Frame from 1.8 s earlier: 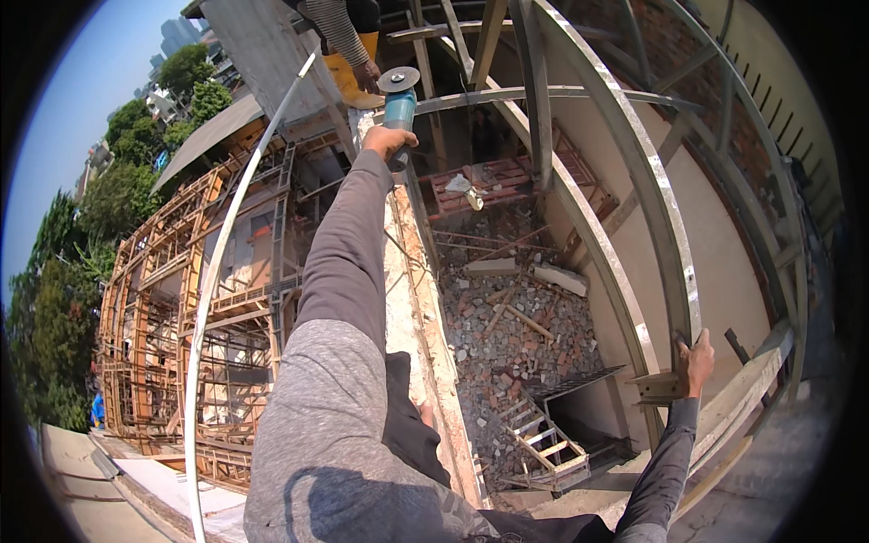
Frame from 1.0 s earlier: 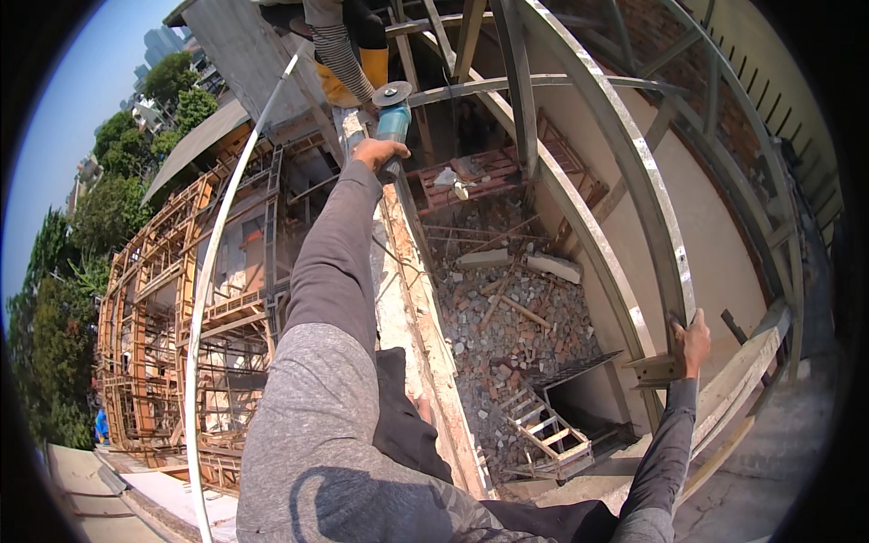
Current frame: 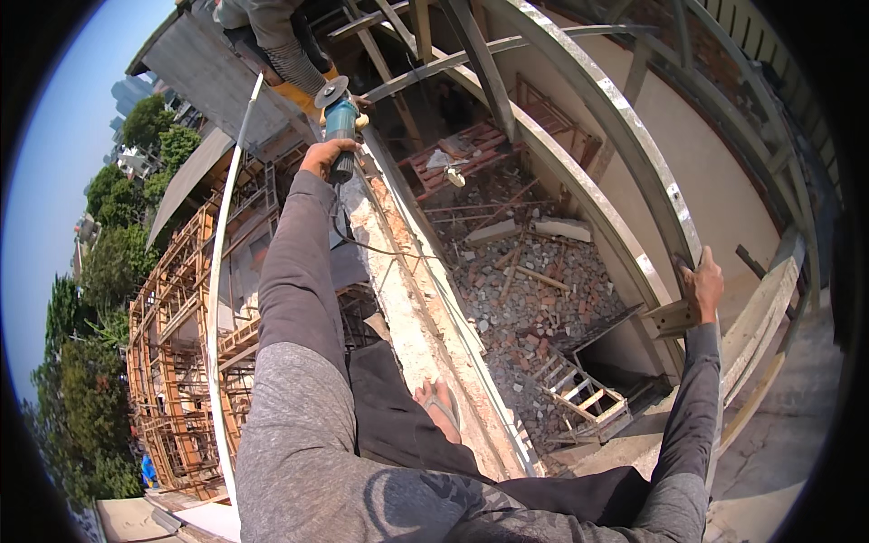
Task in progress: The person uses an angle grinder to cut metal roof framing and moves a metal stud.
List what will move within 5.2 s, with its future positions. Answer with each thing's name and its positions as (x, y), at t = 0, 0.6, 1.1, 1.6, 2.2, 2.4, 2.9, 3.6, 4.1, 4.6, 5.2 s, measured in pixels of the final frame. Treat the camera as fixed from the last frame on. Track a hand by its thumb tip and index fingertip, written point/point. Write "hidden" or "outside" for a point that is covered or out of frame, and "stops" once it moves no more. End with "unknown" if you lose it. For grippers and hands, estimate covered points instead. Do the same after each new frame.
teal angle grinder: (339, 122) (350, 124) (372, 123) (372, 123) (371, 116) (372, 116) (369, 117) stops
left hand: (359, 144)/(353, 150) (366, 149)/(360, 153) (386, 150)/(378, 151) (386, 149)/(379, 152) (386, 144)/(375, 147) (391, 141)/(381, 143) (392, 144)/(381, 144) (384, 142)/(376, 145) (384, 145)/(376, 148) stops

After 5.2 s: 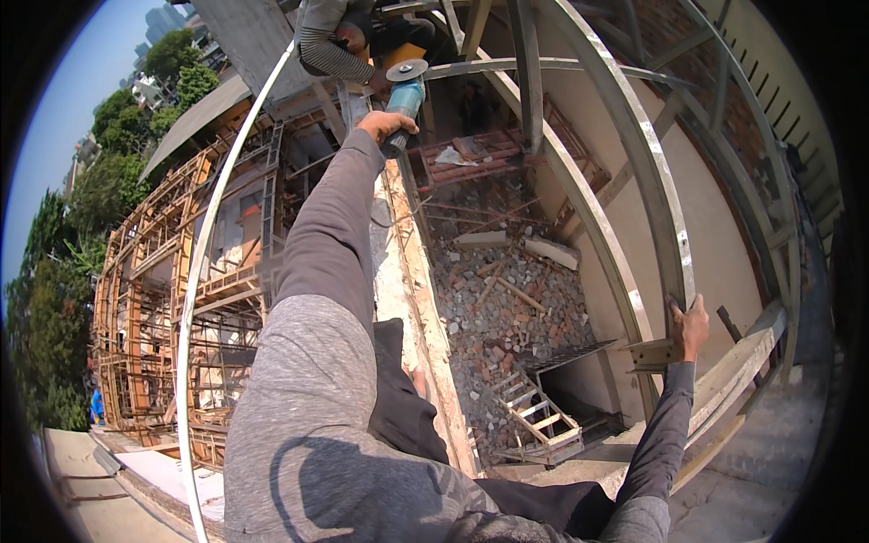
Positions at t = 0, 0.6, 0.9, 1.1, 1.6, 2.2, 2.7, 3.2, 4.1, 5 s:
teal angle grinder: (405, 100) (403, 104) (407, 105) (405, 105) (410, 106) (405, 106) (400, 109) (408, 107) (403, 102) (432, 42)
left hand: (414, 131)/(404, 132) (411, 133)/(401, 133) (414, 135)/(404, 135) (415, 134)/(406, 135) (418, 135)/(405, 132) (412, 134)/(402, 134) (409, 136)/(402, 134) (417, 134)/(407, 134) (416, 133)/(408, 131) (426, 104)/(405, 115)

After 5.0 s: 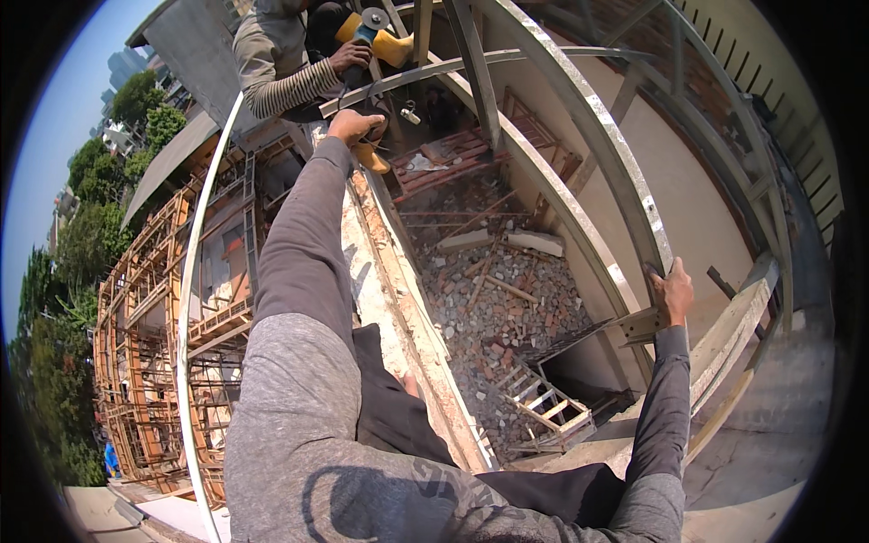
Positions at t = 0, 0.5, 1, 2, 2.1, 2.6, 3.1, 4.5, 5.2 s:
left hand: (383, 118)/(364, 131) (512, 174)/(490, 163) (650, 229)/(613, 207) (656, 223)/(607, 207) (658, 225)/(612, 208) stops
right hand: (652, 272)/(673, 271) (648, 273)/(671, 269) (637, 261)/(652, 257) (648, 276)/(668, 270) stops

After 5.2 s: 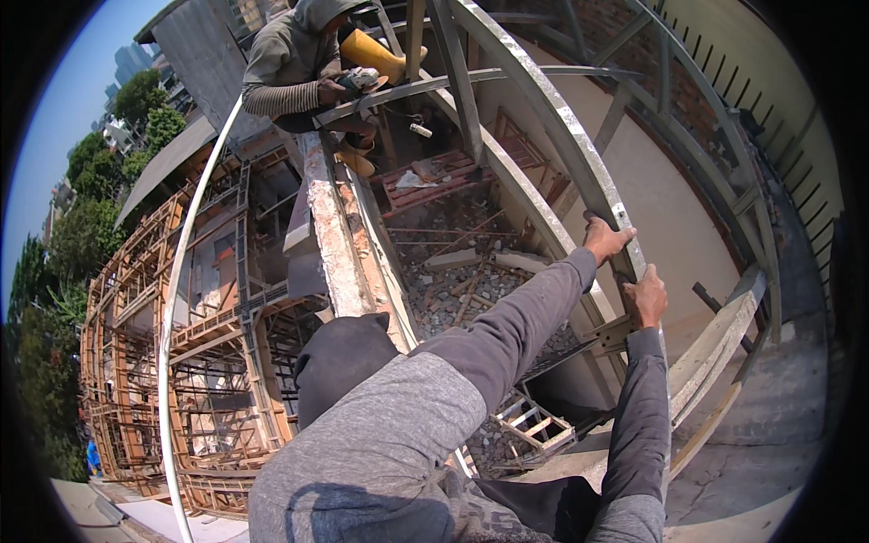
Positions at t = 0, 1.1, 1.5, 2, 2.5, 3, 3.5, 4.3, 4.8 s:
left hand: (634, 232)/(590, 219) (632, 217)/(604, 219) (626, 214)/(618, 219) (623, 211)/(611, 216) (627, 213)/(615, 221) (626, 214)/(608, 221) (623, 211)/(608, 218) (623, 215)/(604, 224) (622, 214)/(611, 222)

